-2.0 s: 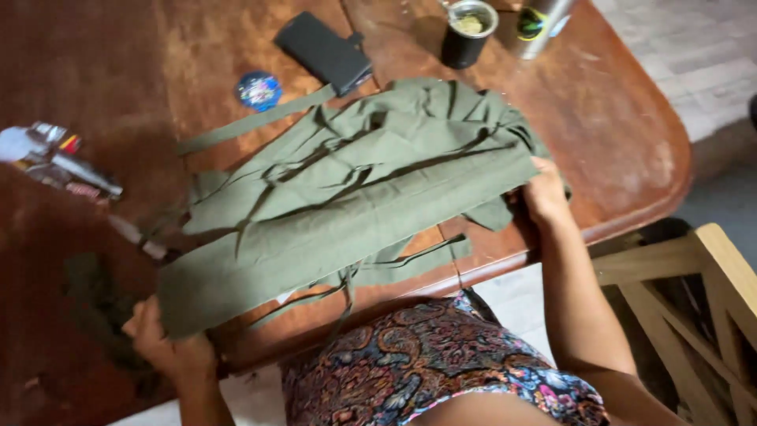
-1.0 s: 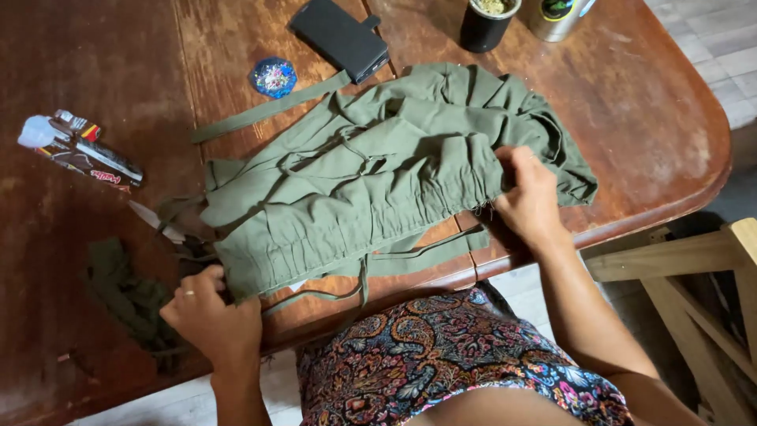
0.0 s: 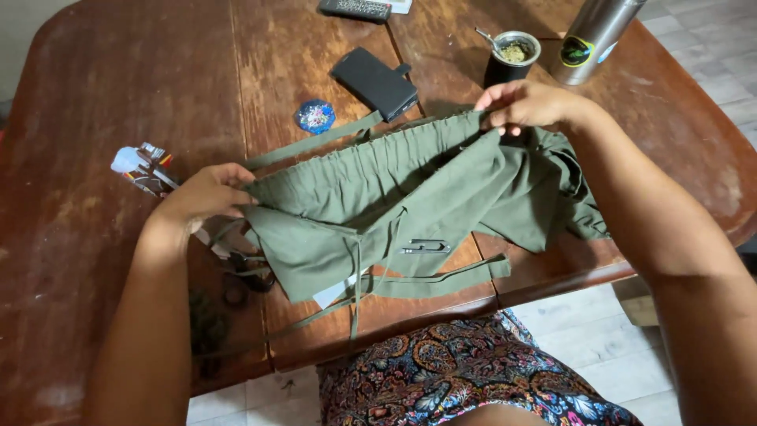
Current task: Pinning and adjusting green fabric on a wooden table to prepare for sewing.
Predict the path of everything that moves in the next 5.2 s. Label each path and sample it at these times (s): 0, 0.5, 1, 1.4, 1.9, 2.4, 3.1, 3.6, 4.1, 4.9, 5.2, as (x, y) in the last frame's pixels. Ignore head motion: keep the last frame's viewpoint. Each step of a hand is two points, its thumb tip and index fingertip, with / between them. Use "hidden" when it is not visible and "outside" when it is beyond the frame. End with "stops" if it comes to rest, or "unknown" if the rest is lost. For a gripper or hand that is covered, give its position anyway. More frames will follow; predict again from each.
olive green top with elastic back and ties: (367, 204) (369, 204) (373, 204) (370, 218) (367, 204) (351, 205) (357, 231) (357, 227) stops
left hand: (254, 201)/(255, 185) (251, 203)/(264, 203) (266, 213)/(258, 199) (225, 214)/(253, 214) (280, 207)/(283, 194) (252, 204)/(215, 221) (246, 240)/(232, 241) (240, 237)/(236, 240) (234, 253)/(233, 251) (231, 252)/(215, 251) (228, 253)/(210, 250)
right hand: (490, 127)/(478, 115) (490, 129)/(480, 126) (496, 147)/(486, 130) (523, 141)/(499, 131) (479, 158)/(461, 131) (475, 143)/(476, 148) (474, 168)/(474, 169) (479, 156)/(474, 163) (479, 145)/(477, 156) (483, 170)/(487, 168) (486, 171)/(475, 165)

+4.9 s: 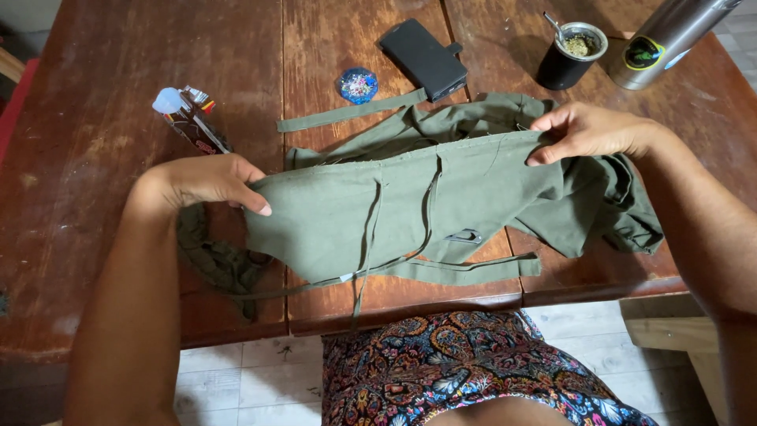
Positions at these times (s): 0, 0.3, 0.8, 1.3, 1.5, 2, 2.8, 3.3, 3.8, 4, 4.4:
olive green top with elastic back and ties: (393, 204) (392, 203) (388, 204) (410, 200) (416, 200) stops
left hand: (266, 213)/(250, 209) (262, 212)/(245, 207) (316, 224)/(304, 208) (317, 220)/(298, 179) (315, 213)/(342, 168) (323, 202)/(343, 172) (323, 213)/(346, 172) (335, 223)/(322, 204) (321, 219)/(343, 181) (327, 232)/(315, 199) (318, 215)/(312, 181)
right hand: (533, 165)/(537, 164) (536, 167)/(524, 160) (397, 230)/(395, 190) (474, 184)/(475, 191) (479, 183)/(481, 192) (480, 186)/(480, 194) (478, 190)/(481, 199) (477, 192)/(478, 201) (475, 194)/(478, 203) (476, 194)/(478, 204) (462, 238)/(470, 227)

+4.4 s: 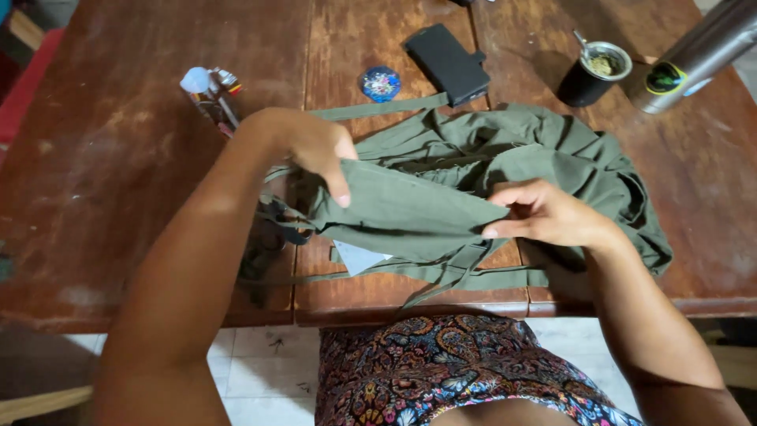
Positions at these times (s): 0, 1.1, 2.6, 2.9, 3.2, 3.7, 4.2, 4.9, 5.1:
olive green top with elastic back and ties: (438, 204) (413, 198) hidden hidden hidden (12, 120) (113, 224) (118, 208) (117, 203)
left hand: (341, 203)/(335, 170) (276, 176)/(255, 173) unknown
right hand: (480, 239)/(489, 229) (552, 209)/(568, 206) unknown

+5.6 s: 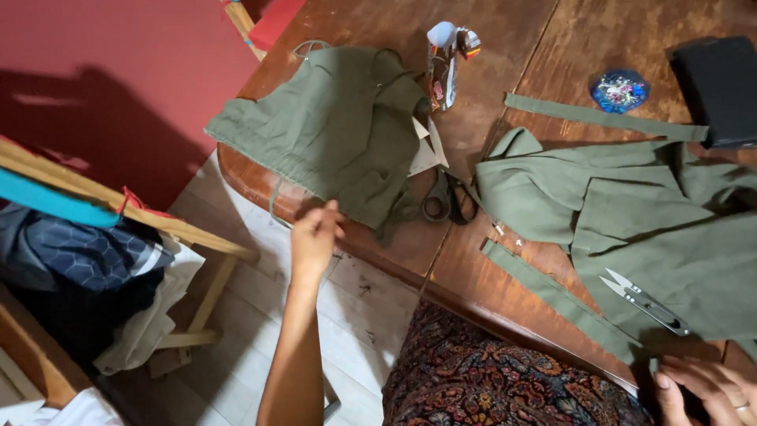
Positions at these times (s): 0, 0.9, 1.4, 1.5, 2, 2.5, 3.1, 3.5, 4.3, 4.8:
olive green top with elastic back and ties: (334, 130) (355, 139) (352, 147) (351, 146) (344, 146) stops
left hand: (331, 209)/(342, 222) (429, 183)/(426, 175) (428, 175)/(443, 183) (428, 177)/(437, 184) (429, 177)/(430, 179) (420, 205)/(416, 195) (432, 185)/(422, 189) (398, 174)/(388, 176) (411, 205)/(408, 235) (430, 212)/(436, 195)
right hand: (661, 366)/(666, 362) (475, 209)/(484, 180) (472, 179)/(485, 169) (470, 179)/(480, 172) (456, 204)/(456, 186) (459, 197)/(460, 209) (446, 210)/(446, 207) (446, 209)/(450, 210) (452, 206)/(455, 207) (468, 204)/(463, 198)

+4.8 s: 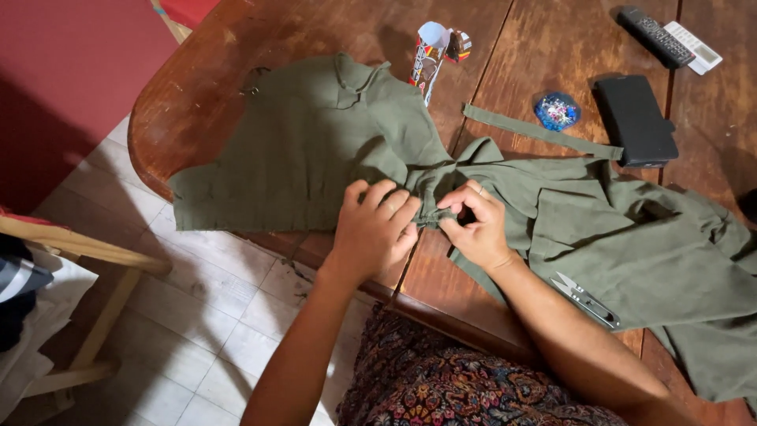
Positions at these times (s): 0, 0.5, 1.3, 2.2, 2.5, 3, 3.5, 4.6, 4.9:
left hand: (409, 219)/(418, 201) (404, 197)/(404, 196) (349, 185)/(347, 188) (413, 206)/(416, 205) (379, 193)/(378, 199) (361, 195)/(369, 192) (362, 204)/(370, 196) (416, 202)/(409, 197) (417, 190)/(405, 193)
right hand: (444, 211)/(442, 204) (440, 211)/(440, 209) (430, 215)/(428, 220) (434, 208)/(429, 207) (430, 208)/(427, 217) (429, 212)/(425, 220) (426, 214)/(417, 206) (434, 189)/(433, 185) (432, 196)/(434, 186)

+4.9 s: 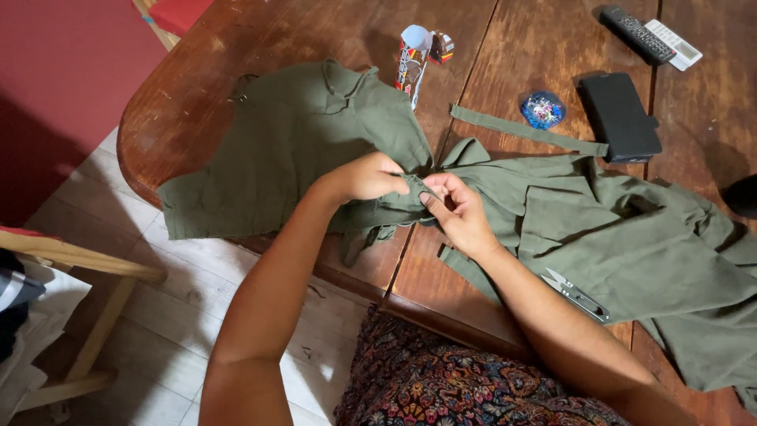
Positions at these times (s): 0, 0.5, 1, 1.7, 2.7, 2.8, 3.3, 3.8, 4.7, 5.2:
left hand: (408, 190)/(396, 194) (406, 203)/(394, 201) (395, 169)/(409, 164) (418, 187)/(403, 189) (410, 196)/(387, 187) (412, 198)/(385, 186) (408, 183)/(407, 173) (398, 178)/(399, 170) (397, 194)/(400, 177) (364, 195)/(370, 186)
right hand: (422, 196)/(423, 186) (424, 188)/(422, 183) (423, 187)/(421, 183) (426, 192)/(426, 199) (418, 190)/(424, 200) (419, 190)/(422, 198) (418, 192)/(421, 196) (422, 189)/(423, 193) (405, 205)/(411, 198) (411, 201)/(420, 204)

